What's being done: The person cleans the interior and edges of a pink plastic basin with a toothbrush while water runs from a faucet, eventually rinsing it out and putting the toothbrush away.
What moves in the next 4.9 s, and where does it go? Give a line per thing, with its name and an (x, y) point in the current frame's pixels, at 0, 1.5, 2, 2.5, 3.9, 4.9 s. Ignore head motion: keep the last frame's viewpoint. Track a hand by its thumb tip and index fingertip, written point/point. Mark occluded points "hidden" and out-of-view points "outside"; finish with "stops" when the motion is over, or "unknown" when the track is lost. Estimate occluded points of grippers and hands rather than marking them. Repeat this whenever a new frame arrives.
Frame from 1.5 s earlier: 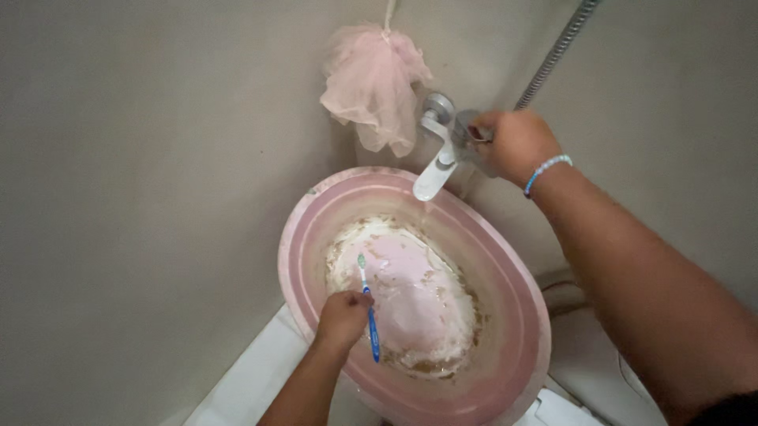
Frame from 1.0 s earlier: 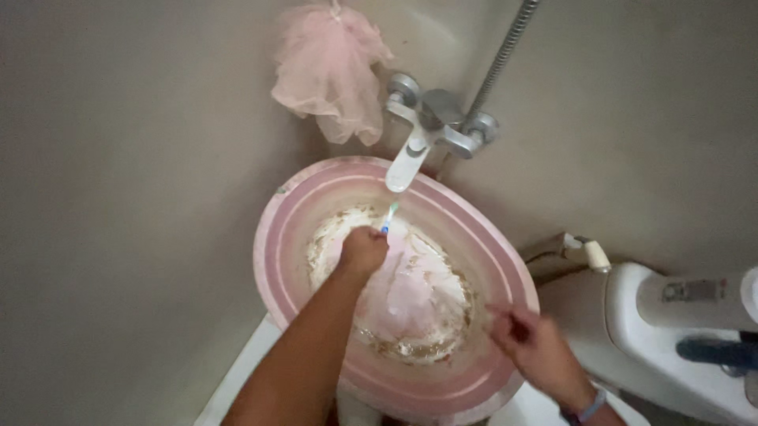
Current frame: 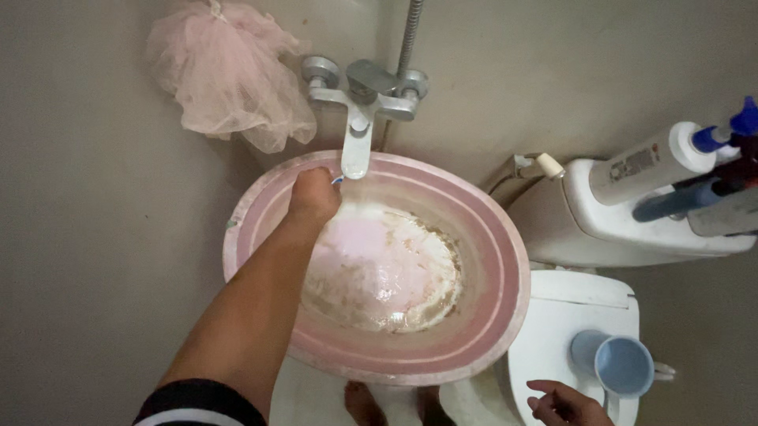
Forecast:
blue and white toothbrush: (336, 181) (330, 182) (327, 178) (331, 183) (404, 263) (388, 281)
left hand: (336, 184)/(330, 182) (336, 184)/(329, 195) (337, 177)/(333, 175) (337, 182)/(333, 178) (324, 326)/(314, 313) (328, 325)/(324, 314)
right hand: (531, 400)/(534, 388) outside outside/(538, 424) outside (410, 264)/(414, 266) (395, 289)/(379, 277)

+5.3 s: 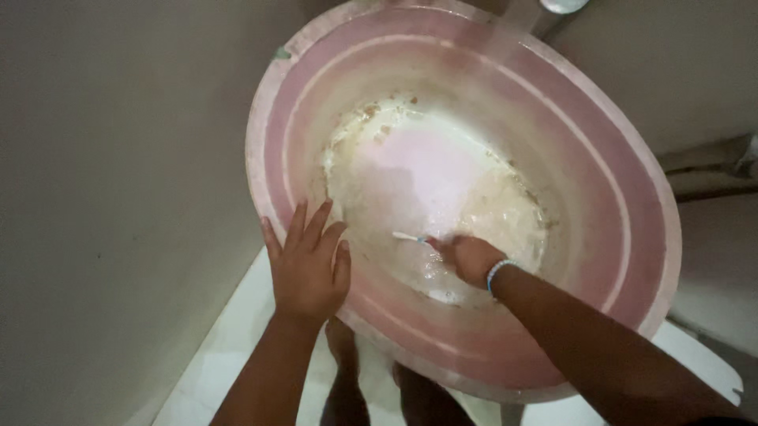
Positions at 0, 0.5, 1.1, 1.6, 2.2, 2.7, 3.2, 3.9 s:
blue and white toothbrush: (426, 241) (403, 232) (410, 218) (391, 217) (410, 151) (403, 143) (410, 142) (395, 158)
left hand: (342, 246)/(342, 229) (340, 244)/(339, 225) (329, 237)/(329, 212) (327, 227)/(328, 201) (331, 225)/(329, 203) (335, 227)/(331, 206) stops
right hand: (439, 241)/(434, 228) (439, 247)/(408, 218) (432, 238)/(407, 211) (422, 233)/(396, 205) (415, 178)/(402, 150) (407, 167)/(396, 142) (412, 170)/(405, 142) (402, 180)/(395, 158)

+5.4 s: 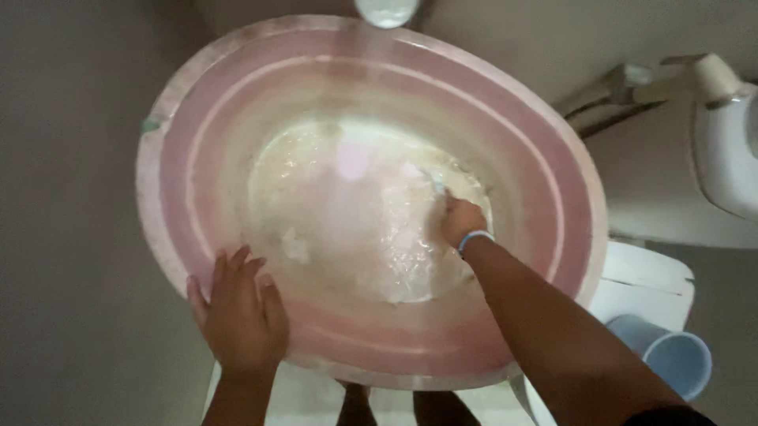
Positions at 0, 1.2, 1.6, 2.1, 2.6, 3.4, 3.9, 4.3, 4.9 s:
blue and white toothbrush: (442, 192) (432, 260) (439, 280) (447, 225) (444, 231) (402, 234) (359, 244) (339, 203) (270, 227)
left hand: (266, 277)/(259, 261) (267, 281)/(259, 268) (267, 295)/(262, 279) (256, 308)/(251, 275) (222, 319)/(267, 254) (166, 351)/(218, 279) (154, 348)/(216, 272) (151, 352)/(214, 276) (140, 369)/(199, 293)
right hand: (451, 217)/(446, 191) (450, 283)/(434, 254) (460, 281)/(439, 275) (457, 238)/(437, 239) (442, 267)/(426, 257) (428, 251)/(405, 231) (386, 252)/(354, 240) (358, 224)/(344, 200) (270, 250)/(263, 248)

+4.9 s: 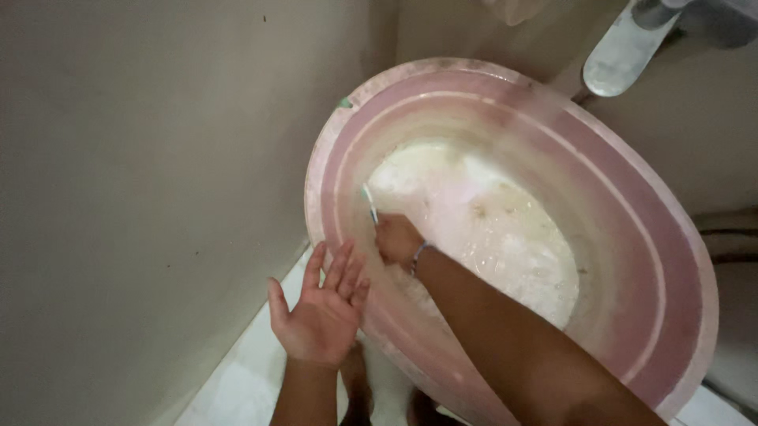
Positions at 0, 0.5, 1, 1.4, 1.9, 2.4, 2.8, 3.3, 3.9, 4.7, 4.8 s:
blue and white toothbrush: (375, 217) (366, 243) (373, 248) (368, 212) (363, 212) (483, 162) (533, 179) (531, 172) (467, 266) (518, 302) (490, 307)
left hand: (268, 278)/(325, 242) (268, 278)/(323, 252) (266, 277)/(321, 252) (268, 278)/(322, 254) (274, 276)/(330, 255) (275, 280)/(330, 261) (276, 284)/(331, 266) (274, 284)/(332, 268) (275, 281)/(331, 266) (286, 276)/(340, 263) (287, 276)/(340, 263)
right hand: (368, 236)/(362, 232) (372, 255)/(366, 258) (382, 263)/(379, 260) (375, 222)/(371, 218) (366, 216)/(362, 223) (485, 177)/(485, 154) (553, 195)/(531, 173) (547, 189)/(536, 172) (487, 274)/(477, 258) (514, 318)/(509, 304) (505, 326)/(497, 316)

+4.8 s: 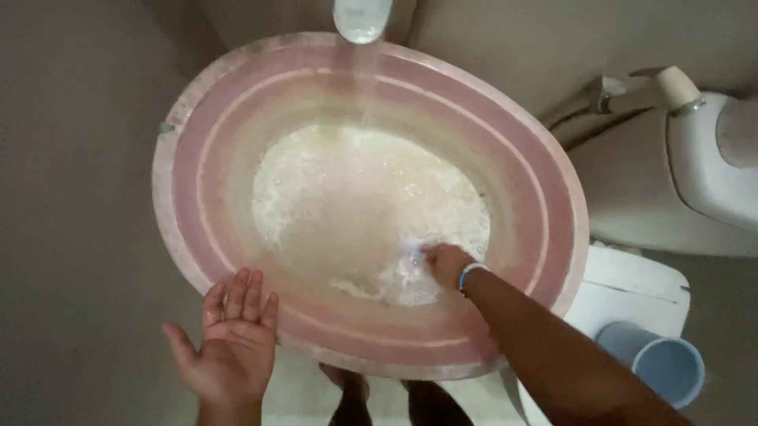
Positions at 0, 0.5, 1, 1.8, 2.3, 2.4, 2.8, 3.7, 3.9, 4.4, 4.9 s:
blue and white toothbrush: (419, 250) (421, 299) (402, 311) (409, 317) (447, 312) (406, 325) (418, 346) (491, 271) (483, 272) (466, 291) (478, 287)
left hand: (161, 324)/(224, 284) (167, 321)/(229, 284) (168, 323)/(231, 284) (173, 328)/(231, 288) (171, 330)/(229, 292) (173, 329)/(230, 291) (177, 325)/(233, 287) (176, 333)/(233, 293) stops
right hand: (436, 261)/(428, 254) (433, 300)/(427, 302) (421, 320)/(427, 318) (415, 330)/(421, 328) (453, 326)/(458, 327) (424, 337)/(432, 335) (442, 365)/(436, 352) (493, 293)/(492, 286) (492, 276)/(497, 277) (479, 303)/(481, 304) (487, 282)/(492, 282)

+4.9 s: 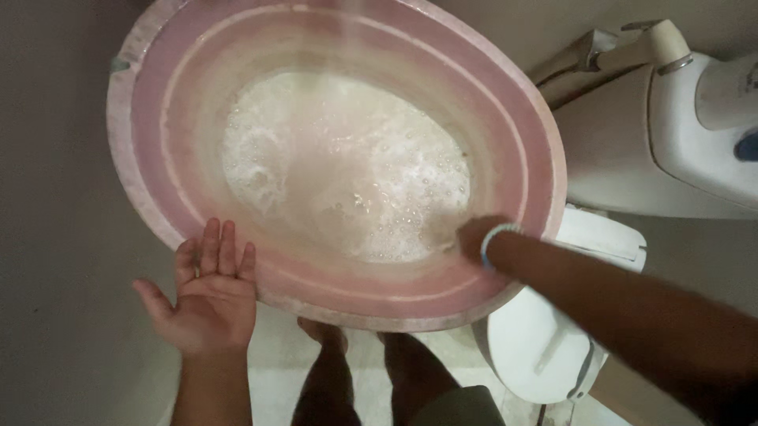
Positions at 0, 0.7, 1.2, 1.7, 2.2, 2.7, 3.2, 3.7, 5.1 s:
blue and white toothbrush: (459, 245) (482, 170) (473, 165) (483, 178) (459, 128) (440, 102) (381, 176) (326, 247) (296, 148)
left hand: (129, 281)/(192, 243) (123, 286)/(190, 244) (112, 285)/(184, 240) (110, 290)/(180, 245) (112, 291)/(182, 245) (113, 289)/(183, 244) (108, 284)/(182, 237) (108, 284)/(179, 238) (30, 218)/(115, 141)
right hand: (470, 240)/(474, 240) (495, 182)/(500, 181) (487, 166)/(494, 166) (490, 171)/(502, 168) (474, 135)/(485, 130) (464, 119)/(482, 115) (476, 139)/(489, 135) (323, 251)/(321, 262) (311, 154)/(292, 144)

